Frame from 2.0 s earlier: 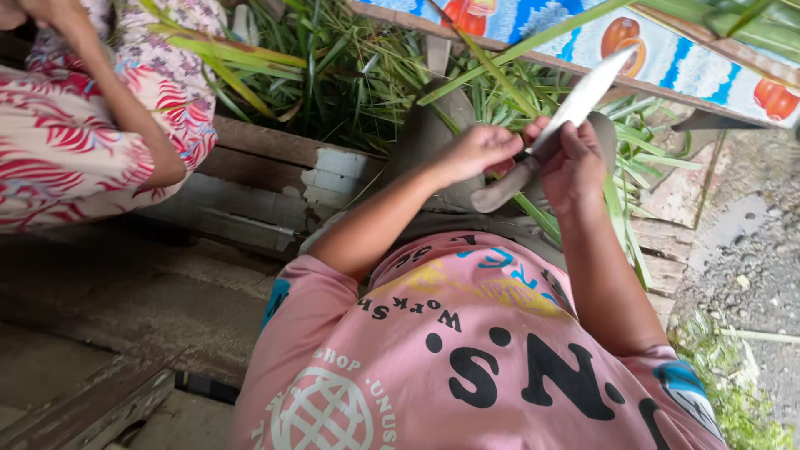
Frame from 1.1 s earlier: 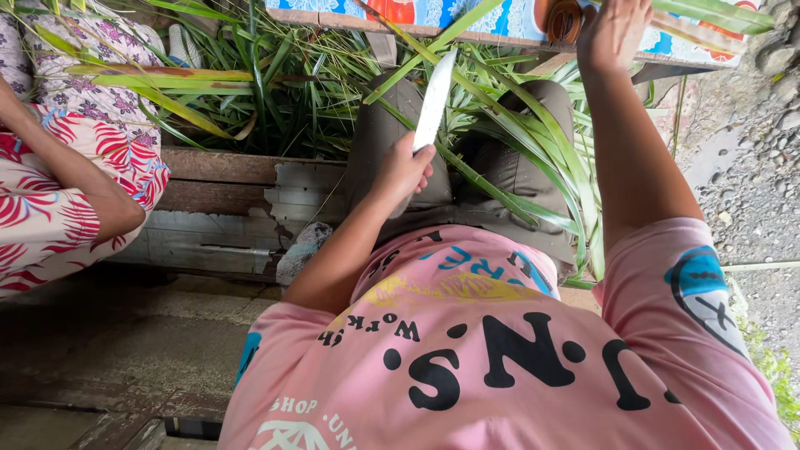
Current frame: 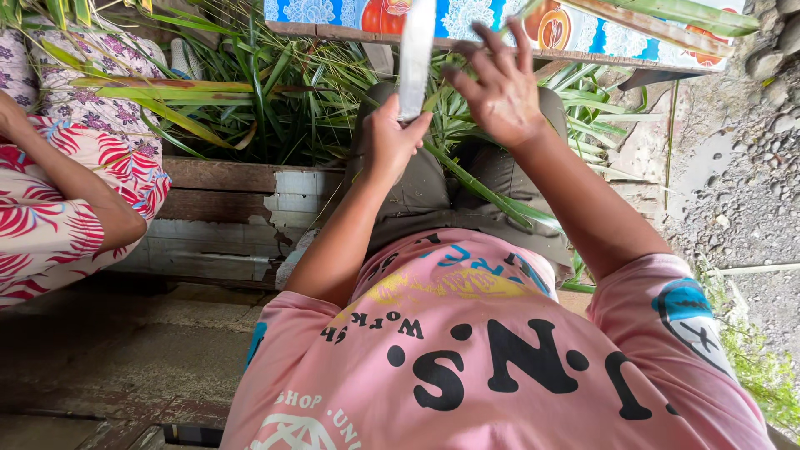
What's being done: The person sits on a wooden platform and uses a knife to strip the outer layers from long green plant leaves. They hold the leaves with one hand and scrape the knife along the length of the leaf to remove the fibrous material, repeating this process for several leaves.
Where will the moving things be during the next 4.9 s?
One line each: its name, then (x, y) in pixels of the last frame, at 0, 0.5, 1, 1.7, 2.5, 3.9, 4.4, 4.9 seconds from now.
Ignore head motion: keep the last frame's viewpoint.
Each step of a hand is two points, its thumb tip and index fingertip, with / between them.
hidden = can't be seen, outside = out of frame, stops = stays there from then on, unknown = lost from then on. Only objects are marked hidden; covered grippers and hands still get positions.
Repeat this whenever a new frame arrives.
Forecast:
large knife with wooden handle: (412, 81) (397, 74) (397, 71) (486, 183) (456, 132) (494, 186) (511, 206) (506, 205)
long green palm leaf with thin midrib: hidden (461, 48) (434, 88) (474, 89) (432, 64) (520, 111) (501, 128) (495, 134)
left hand: (431, 115)/(420, 113) (421, 107)/(414, 99) (425, 77)/(426, 80) (474, 187)/(480, 137) (480, 159)/(470, 162) (487, 197)/(492, 179) (503, 215)/(521, 170) (494, 211)/(513, 171)
right hand: (460, 65)/(445, 58) (528, 82)/(535, 79) (545, 114)/(571, 73) (499, 154)/(487, 162) (486, 163)/(482, 190) (516, 169)/(509, 179) (524, 185)/(524, 194) (531, 197)/(528, 200)

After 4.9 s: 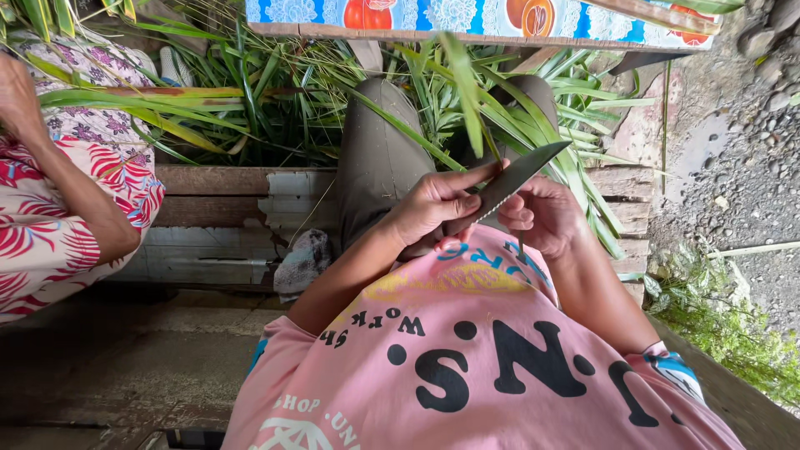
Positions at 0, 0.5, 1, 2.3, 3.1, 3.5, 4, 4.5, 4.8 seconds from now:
large knife with wooden handle: (491, 195) (476, 155) (456, 139) (480, 166) (447, 120) (465, 129) (404, 89) (500, 164) (431, 109)
long green palm leaf with thin midrib: (480, 125) (471, 112) (459, 120) (473, 108) (454, 110) (454, 88) (437, 90) (491, 95) (456, 96)
left hand: (480, 201)/(497, 161) (466, 168)/(472, 122) (454, 148)/(455, 105) (479, 168)/(483, 125) (449, 128)/(442, 85) (461, 137)/(458, 94) (407, 92)/(391, 49) (497, 169)/(498, 118) (438, 118)/(425, 66)
right hand: (518, 186)/(516, 189) (502, 176)/(494, 186) (500, 188)/(497, 197) (499, 161)/(495, 172) (504, 175)/(494, 169) (487, 131)/(483, 143) (516, 170)/(512, 171) (520, 141)/(517, 151) (516, 154)/(511, 151)

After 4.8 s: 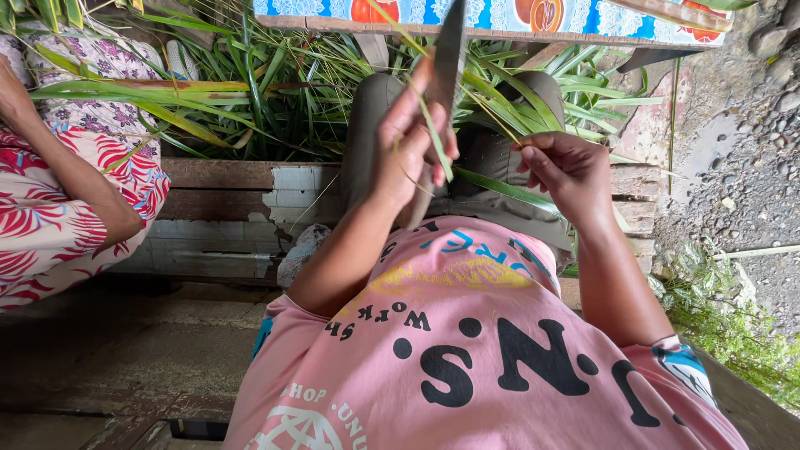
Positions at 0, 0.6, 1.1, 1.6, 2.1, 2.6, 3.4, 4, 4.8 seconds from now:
large knife with wooden handle: (440, 103) (496, 152) (489, 146) (495, 163) (460, 112) (472, 126) (424, 89) (473, 133) (465, 126)
long green palm leaf with thin midrib: (465, 90) (475, 99) (471, 83) (477, 93) (476, 105) (466, 86) (446, 96) (467, 85) (462, 94)
left hand: (447, 112)/(434, 59) (487, 153)/(487, 102) (483, 154)/(486, 106) (490, 169)/(497, 120) (456, 124)/(452, 75) (469, 135)/(467, 87) (425, 104)/(409, 56) (469, 137)/(463, 90) (462, 131)/(458, 85)
right hand: (524, 150)/(519, 147) (515, 154)/(513, 158) (522, 141)/(509, 157) (509, 146)/(508, 164) (517, 172)/(507, 175) (499, 137)/(492, 140) (509, 179)/(498, 178) (490, 140)/(488, 150) (493, 138)/(488, 143)

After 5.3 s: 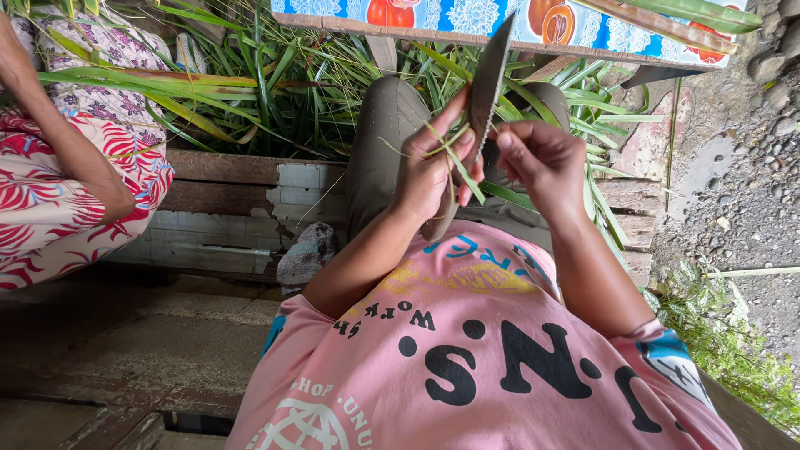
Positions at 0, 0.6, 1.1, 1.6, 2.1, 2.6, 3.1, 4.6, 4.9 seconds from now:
large knife with wooden handle: (475, 125) (457, 107) (466, 119) (500, 135) (451, 97) (488, 119) (486, 118) (465, 128) (504, 169)
long green palm leaf with thin midrib: (470, 90) (480, 162) (489, 151) (498, 140) (506, 129) (501, 180) (448, 119) (498, 105) (510, 117)
left hand: (473, 134)/(465, 84) (459, 118)/(446, 65) (459, 132)/(464, 102) (487, 150)/(505, 128) (452, 110)/(455, 100) (483, 125)/(488, 108) (482, 126)/(491, 110) (469, 134)/(467, 79) (503, 175)/(514, 126)
right hand: (500, 138)/(495, 142) (519, 155)/(516, 160) outside/(793, 88) outside (692, 159)/(759, 167) (484, 181)/(483, 190) (484, 155)/(487, 141) (521, 152)/(517, 156) (537, 148)/(528, 154)

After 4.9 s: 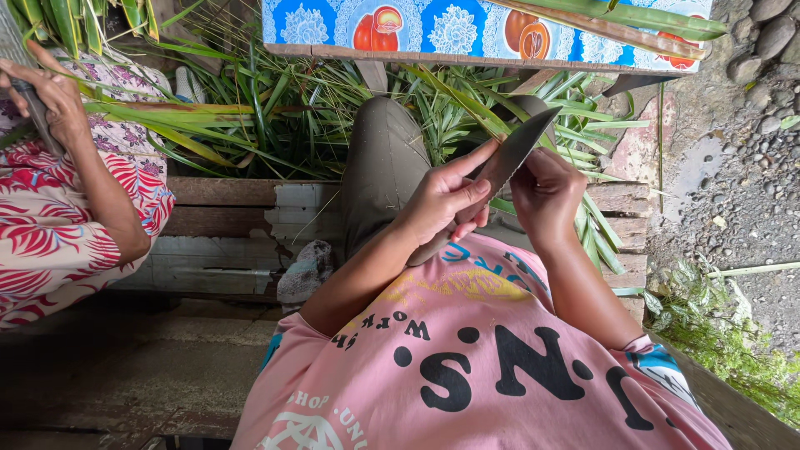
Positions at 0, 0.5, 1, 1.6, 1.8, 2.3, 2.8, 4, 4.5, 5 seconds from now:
large knife with wooden handle: (490, 179) (443, 131) (467, 141) (488, 161) (457, 139) (457, 137) (502, 189) (449, 132) (443, 130) (471, 154)
long green palm leaf with thin midrib: (494, 130) (468, 130) (492, 141) (495, 134) (486, 137) (482, 140) (495, 135) (480, 129) (470, 128) (491, 142)
left hand: (489, 184)/(496, 138) (443, 136)/(442, 100) (471, 137)/(462, 90) (486, 165)/(486, 120) (463, 147)/(459, 104) (460, 144)/(455, 104) (503, 192)/(510, 147) (454, 139)/(448, 95) (447, 137)/(443, 92) (465, 157)/(466, 118)
right hand: (522, 158)/(513, 164) (513, 177)/(504, 178) (529, 191)/(521, 187) (502, 164)/(495, 171) (505, 165)/(496, 171) (519, 184)/(513, 188) (514, 167)/(509, 183) (514, 178)/(506, 180) (523, 190)/(518, 193) (522, 175)/(519, 176)

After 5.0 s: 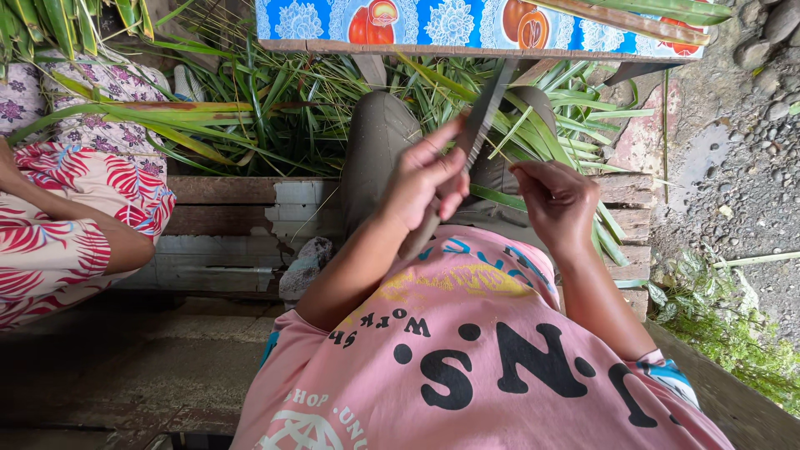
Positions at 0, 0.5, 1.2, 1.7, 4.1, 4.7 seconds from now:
large knife with wooden handle: (465, 150) (458, 153) (457, 158) (442, 182) (451, 114) (456, 130)
long green palm leaf with thin midrib: (485, 138) (479, 130) (430, 94) (364, 106) hidden hidden
broad green palm leaf: (656, 6) (656, 6) (656, 6) (656, 6) hidden (444, 72)
left hand: (459, 154)/(459, 113) (454, 156)/(453, 119) (439, 153)/(444, 127) (388, 129)/(395, 122) (455, 118)/(448, 110) (453, 137)/(445, 97)
right hand: (517, 170)/(514, 171) (519, 161)/(511, 161) (466, 127)/(465, 156) (446, 141)/(443, 164) unknown

